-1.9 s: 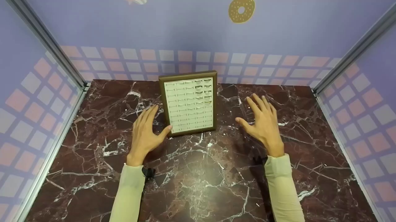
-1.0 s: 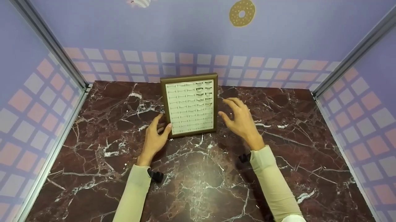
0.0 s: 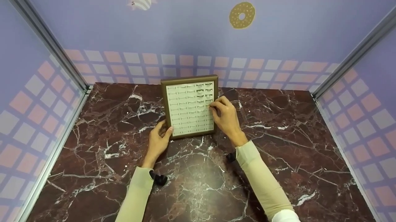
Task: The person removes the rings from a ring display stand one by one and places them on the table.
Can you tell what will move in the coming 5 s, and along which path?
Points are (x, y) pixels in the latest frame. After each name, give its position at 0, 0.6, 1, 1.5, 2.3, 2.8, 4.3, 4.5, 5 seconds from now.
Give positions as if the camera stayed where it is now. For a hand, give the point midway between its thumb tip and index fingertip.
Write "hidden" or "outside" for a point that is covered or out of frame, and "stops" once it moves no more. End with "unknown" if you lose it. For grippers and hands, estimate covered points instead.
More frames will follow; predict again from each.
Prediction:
thin gold ring: (209, 106) (209, 106) (209, 107) (209, 107) (220, 114) (224, 122) (227, 128) stops
right hand: (208, 104) (209, 105) (208, 106) (210, 106) (221, 113) (225, 120) (227, 127) (228, 124) (222, 111)

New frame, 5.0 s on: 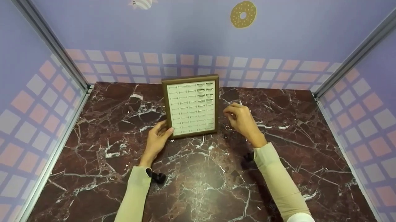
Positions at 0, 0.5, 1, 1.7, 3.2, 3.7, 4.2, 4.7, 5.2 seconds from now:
silver ring: (210, 101) (210, 101) (210, 100) (209, 100) (216, 104) (225, 111) (231, 119) (234, 124) (235, 128)
right hand: (222, 111) (215, 103) (210, 99) (208, 98) (217, 102) (225, 110) (232, 119) (235, 123) (236, 126)

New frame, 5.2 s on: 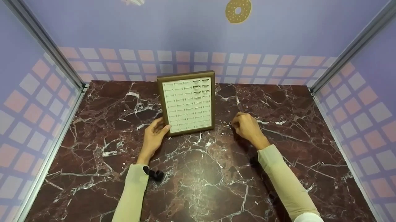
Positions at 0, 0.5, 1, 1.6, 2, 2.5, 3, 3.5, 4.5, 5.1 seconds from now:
right hand: (232, 122) (232, 123) (231, 120) (219, 105) (213, 97) (207, 91) (203, 89) (205, 90) (206, 90) (209, 90)

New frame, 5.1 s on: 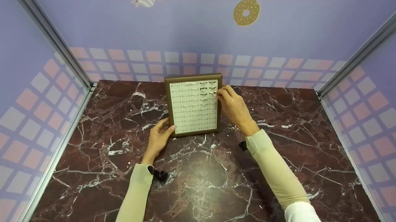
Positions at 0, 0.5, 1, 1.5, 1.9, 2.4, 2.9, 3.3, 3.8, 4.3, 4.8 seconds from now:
gold ring with ornament: (215, 94) (221, 101) (229, 108) (235, 114) (240, 120) (243, 124) (243, 127) stops
right hand: (215, 92) (221, 99) (228, 106) (234, 113) (239, 117) (243, 122) (242, 124) (242, 125) (243, 124) (234, 113) (222, 98)

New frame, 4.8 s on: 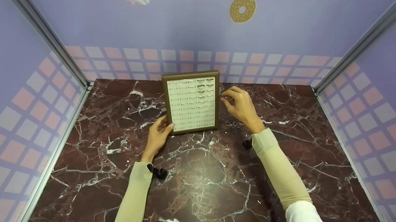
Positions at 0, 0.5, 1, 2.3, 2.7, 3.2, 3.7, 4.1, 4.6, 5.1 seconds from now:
dark patterned ring: (210, 86) (210, 86) (209, 86) (209, 85) (210, 86) (212, 87) (219, 93) (224, 102) (229, 112) (229, 119)
right hand: (220, 95) (212, 87) (208, 85) (209, 83) (210, 84) (213, 85) (219, 92) (224, 100) (228, 110) (228, 117)

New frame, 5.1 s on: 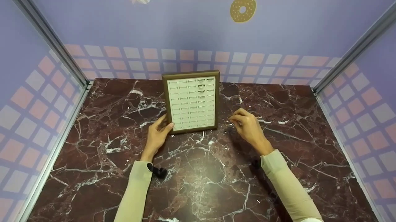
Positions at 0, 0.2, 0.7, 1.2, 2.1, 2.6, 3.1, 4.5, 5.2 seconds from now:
dark patterned ring: (229, 119) (229, 121) (228, 127) (227, 130) stops
right hand: (228, 117) (228, 119) (228, 124) (227, 127) (226, 125) (225, 108) (217, 91) (208, 77) (209, 78)

